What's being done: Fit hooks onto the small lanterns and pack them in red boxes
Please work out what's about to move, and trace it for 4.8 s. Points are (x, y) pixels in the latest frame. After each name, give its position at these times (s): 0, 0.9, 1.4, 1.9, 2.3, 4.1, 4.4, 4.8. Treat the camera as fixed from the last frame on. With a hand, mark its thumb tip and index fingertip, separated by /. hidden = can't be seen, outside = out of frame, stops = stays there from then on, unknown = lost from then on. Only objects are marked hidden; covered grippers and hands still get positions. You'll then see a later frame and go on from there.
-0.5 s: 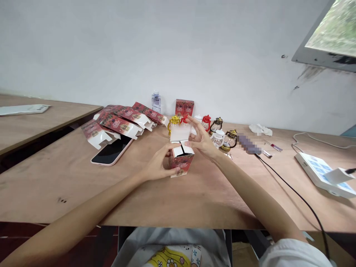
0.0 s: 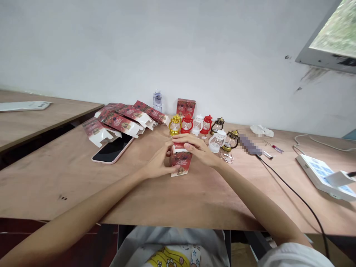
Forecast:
red printed box: (181, 159) (188, 143) (206, 105) (199, 109) stops
small white lantern: (217, 141) (217, 141) (217, 141) (217, 141) (217, 141) (181, 161) stops
left hand: (180, 166)/(179, 145) (181, 173)/(179, 144) (175, 168)/(178, 160) (174, 169)/(178, 160) (175, 168)/(178, 160) (181, 168)/(183, 153) stops
right hand: (186, 145)/(172, 142) (191, 148)/(186, 122) (205, 106)/(207, 95) (195, 107)/(204, 97) (211, 112)/(215, 114) unknown

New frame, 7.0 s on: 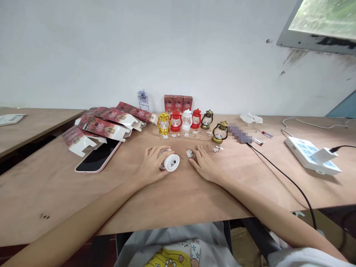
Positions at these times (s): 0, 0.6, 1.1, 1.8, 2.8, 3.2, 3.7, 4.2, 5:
right hand: (191, 159)/(192, 150) (194, 158)/(190, 153) (179, 160)/(181, 160) (188, 152)/(184, 151) (192, 155)/(188, 152) (191, 153)/(189, 152) (195, 152)/(192, 153) (175, 162)/(175, 159) (174, 159)/(180, 157)

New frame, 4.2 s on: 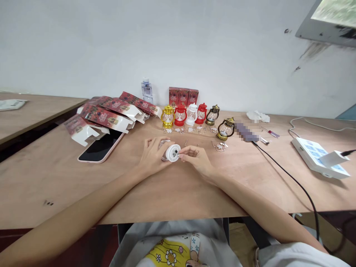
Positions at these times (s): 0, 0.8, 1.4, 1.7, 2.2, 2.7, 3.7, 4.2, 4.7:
small white battery cover: hidden hidden hidden hidden hidden (190, 151) (184, 151) (184, 153) (181, 156)
right hand: (178, 157)/(179, 154) (179, 154)/(184, 152) (178, 155)/(183, 153) (178, 157)/(183, 152) (181, 150)/(187, 152) (188, 152)/(188, 152) (184, 154)/(185, 151) (185, 155)/(190, 159) (181, 160)/(185, 160)

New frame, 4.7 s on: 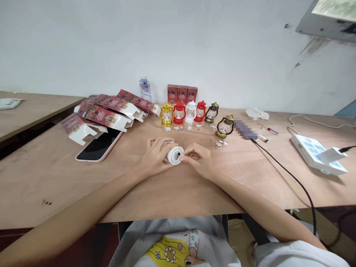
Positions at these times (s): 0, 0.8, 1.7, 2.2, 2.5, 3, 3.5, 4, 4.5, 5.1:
small white battery cover: (180, 154) (177, 157) (177, 158) (177, 159) (178, 161) (177, 160) (176, 155) (175, 154) (174, 153) (176, 156)
left hand: (178, 159)/(177, 146) (177, 161)/(179, 148) (177, 160)/(180, 149) (177, 161)/(179, 150) (178, 162)/(180, 153) (179, 164)/(180, 151) (177, 159)/(178, 146) (176, 157)/(177, 145) (175, 157)/(176, 143) (178, 160)/(179, 147)
right hand: (179, 158)/(184, 158) (183, 156)/(179, 157) (183, 157)/(177, 160) (180, 158)/(180, 157) (179, 161)/(181, 155) (181, 160)/(181, 157) (184, 151)/(184, 147) (189, 148)/(188, 149) (190, 149)/(193, 145) (185, 158)/(184, 161)

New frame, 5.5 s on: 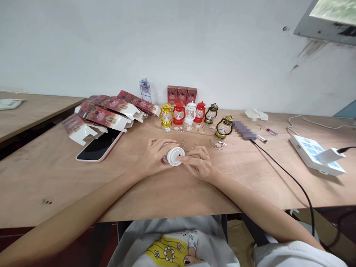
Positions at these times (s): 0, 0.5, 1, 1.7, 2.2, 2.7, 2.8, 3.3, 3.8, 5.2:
small white lantern: (173, 156) (173, 157) (174, 158) (165, 147) (158, 134) (160, 139) (161, 139) (165, 143) (168, 142) (170, 145)
thin wire hook: (185, 144) (185, 144) (185, 144) (185, 144) (186, 144) (192, 146) (193, 147) (186, 145) (188, 146) (192, 146)
small white battery cover: (176, 156) (176, 157) (176, 157) (166, 147) hidden hidden hidden hidden hidden hidden
left hand: (177, 160)/(178, 147) (177, 160)/(178, 147) (177, 161)/(178, 148) (172, 152)/(167, 136) (155, 133)/(146, 130) (159, 135)/(158, 133) (160, 136)/(159, 134) (164, 137)/(160, 138) (165, 139)/(161, 136) (167, 143)/(163, 138)
right hand: (184, 160)/(180, 162) (184, 161)/(177, 162) (178, 162)/(183, 151) (185, 150)/(184, 146) (190, 148)/(184, 143) (194, 137)/(192, 140) (192, 138)/(192, 143) (189, 143)/(186, 139) (190, 142)/(188, 140) (191, 140)/(192, 144)

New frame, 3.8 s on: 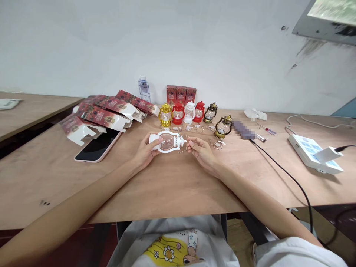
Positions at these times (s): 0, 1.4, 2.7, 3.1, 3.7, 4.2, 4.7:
small white lantern: (167, 142) (169, 145) (168, 142) (169, 140) (194, 139) (194, 136) (194, 136)
red printed carton with white flaps: (103, 117) (103, 117) (103, 117) (103, 117) (103, 117) (104, 118) (124, 113)
left hand: (164, 139)/(160, 136) (166, 143)/(162, 138) (169, 143)/(160, 138) (168, 142)/(160, 137) (155, 140)/(156, 135) (121, 127)/(124, 116) (142, 131)/(129, 111)
right hand: (189, 142)/(187, 140) (190, 139)/(191, 144) (193, 138)/(192, 143) (186, 142)/(189, 137) (191, 139)/(198, 133) (192, 140)/(200, 129) (186, 157)/(190, 144)

